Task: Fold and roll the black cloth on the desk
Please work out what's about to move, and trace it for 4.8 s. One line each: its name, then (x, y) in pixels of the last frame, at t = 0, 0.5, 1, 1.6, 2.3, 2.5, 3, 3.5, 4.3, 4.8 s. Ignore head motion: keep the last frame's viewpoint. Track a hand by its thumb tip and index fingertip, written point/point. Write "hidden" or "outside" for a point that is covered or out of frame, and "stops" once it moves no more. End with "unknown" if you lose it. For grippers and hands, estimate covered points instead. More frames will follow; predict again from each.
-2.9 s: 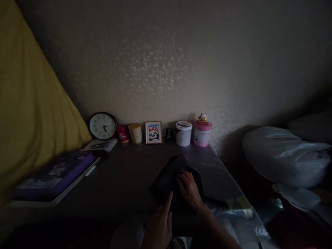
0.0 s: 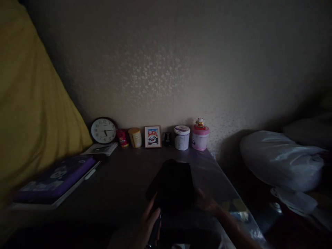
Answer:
black folding umbrella cloth: (173, 187) (175, 190) (174, 189) (175, 190) (173, 193) (173, 193) (174, 191) (175, 189) (177, 192) (177, 192)
right hand: (191, 198)/(186, 193) (213, 193)/(206, 189) (189, 183)/(184, 172) (182, 169)/(177, 167) (166, 172)/(162, 171) (166, 172)/(162, 171) (168, 175)/(164, 172) (172, 172)/(168, 169) (193, 167)/(189, 164) (203, 195)/(195, 191)

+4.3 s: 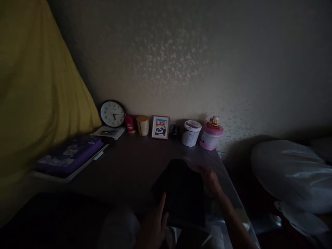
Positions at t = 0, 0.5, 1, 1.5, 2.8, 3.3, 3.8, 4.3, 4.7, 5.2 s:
right hand: (199, 169)/(195, 165) (206, 201)/(198, 195) (191, 183)/(187, 180) (170, 174)/(166, 172) (179, 181)/(176, 179) (179, 167)/(176, 163) (181, 163)/(178, 160) (207, 195)/(201, 188) (205, 203)/(197, 199) (193, 183)/(188, 177)

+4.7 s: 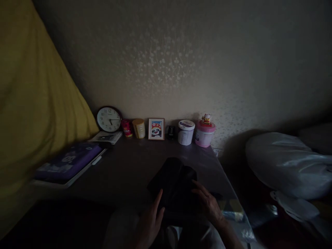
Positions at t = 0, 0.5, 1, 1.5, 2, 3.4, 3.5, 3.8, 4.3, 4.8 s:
right hand: (199, 196)/(192, 192) (189, 178)/(183, 174) (186, 223)/(178, 215) (207, 204)/(196, 194) (199, 201)/(193, 197) (159, 176)/(155, 177) (158, 176)/(155, 177) (158, 178)/(156, 179) (170, 169)/(166, 166) (155, 187)/(156, 192)

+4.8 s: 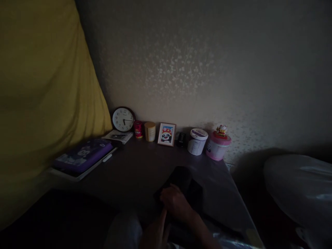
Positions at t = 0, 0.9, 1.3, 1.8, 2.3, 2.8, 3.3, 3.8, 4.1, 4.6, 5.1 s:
right hand: (163, 199)/(163, 204) (208, 192)/(203, 189) (206, 216)/(198, 207) (199, 211)/(191, 206) (180, 193)/(173, 189) (170, 189)/(167, 185) (167, 187)/(166, 188) (176, 187)/(173, 186) (177, 187)/(174, 184) (184, 180)/(180, 177) (180, 188)/(176, 184)

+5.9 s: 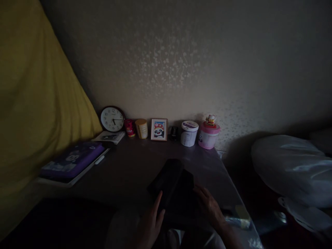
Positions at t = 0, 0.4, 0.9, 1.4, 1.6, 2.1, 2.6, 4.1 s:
right hand: (199, 197)/(192, 189) (195, 197)/(189, 194) (183, 184)/(178, 184) (166, 177)/(162, 177) (164, 177)/(161, 178) (162, 177)/(161, 179) (171, 165)/(168, 166) (192, 190)/(187, 186)

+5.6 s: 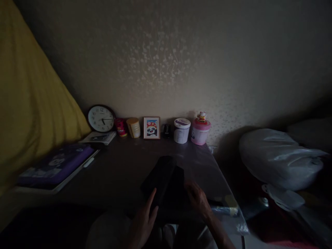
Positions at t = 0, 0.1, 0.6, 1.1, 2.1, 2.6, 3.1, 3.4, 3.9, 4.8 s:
right hand: (188, 189)/(184, 187) (188, 190)/(184, 188) (188, 192)/(183, 188) (187, 195)/(181, 188) (187, 196)/(180, 191) (181, 184)/(176, 180) (165, 173)/(159, 172) (160, 174)/(156, 174) (159, 174)/(156, 175) (168, 183)/(164, 181)

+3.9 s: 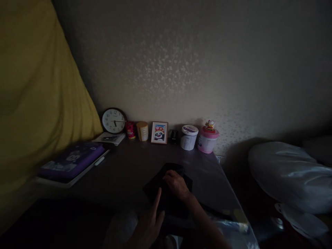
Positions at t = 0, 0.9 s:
right hand: (166, 179)/(163, 179) (175, 189)/(171, 186)

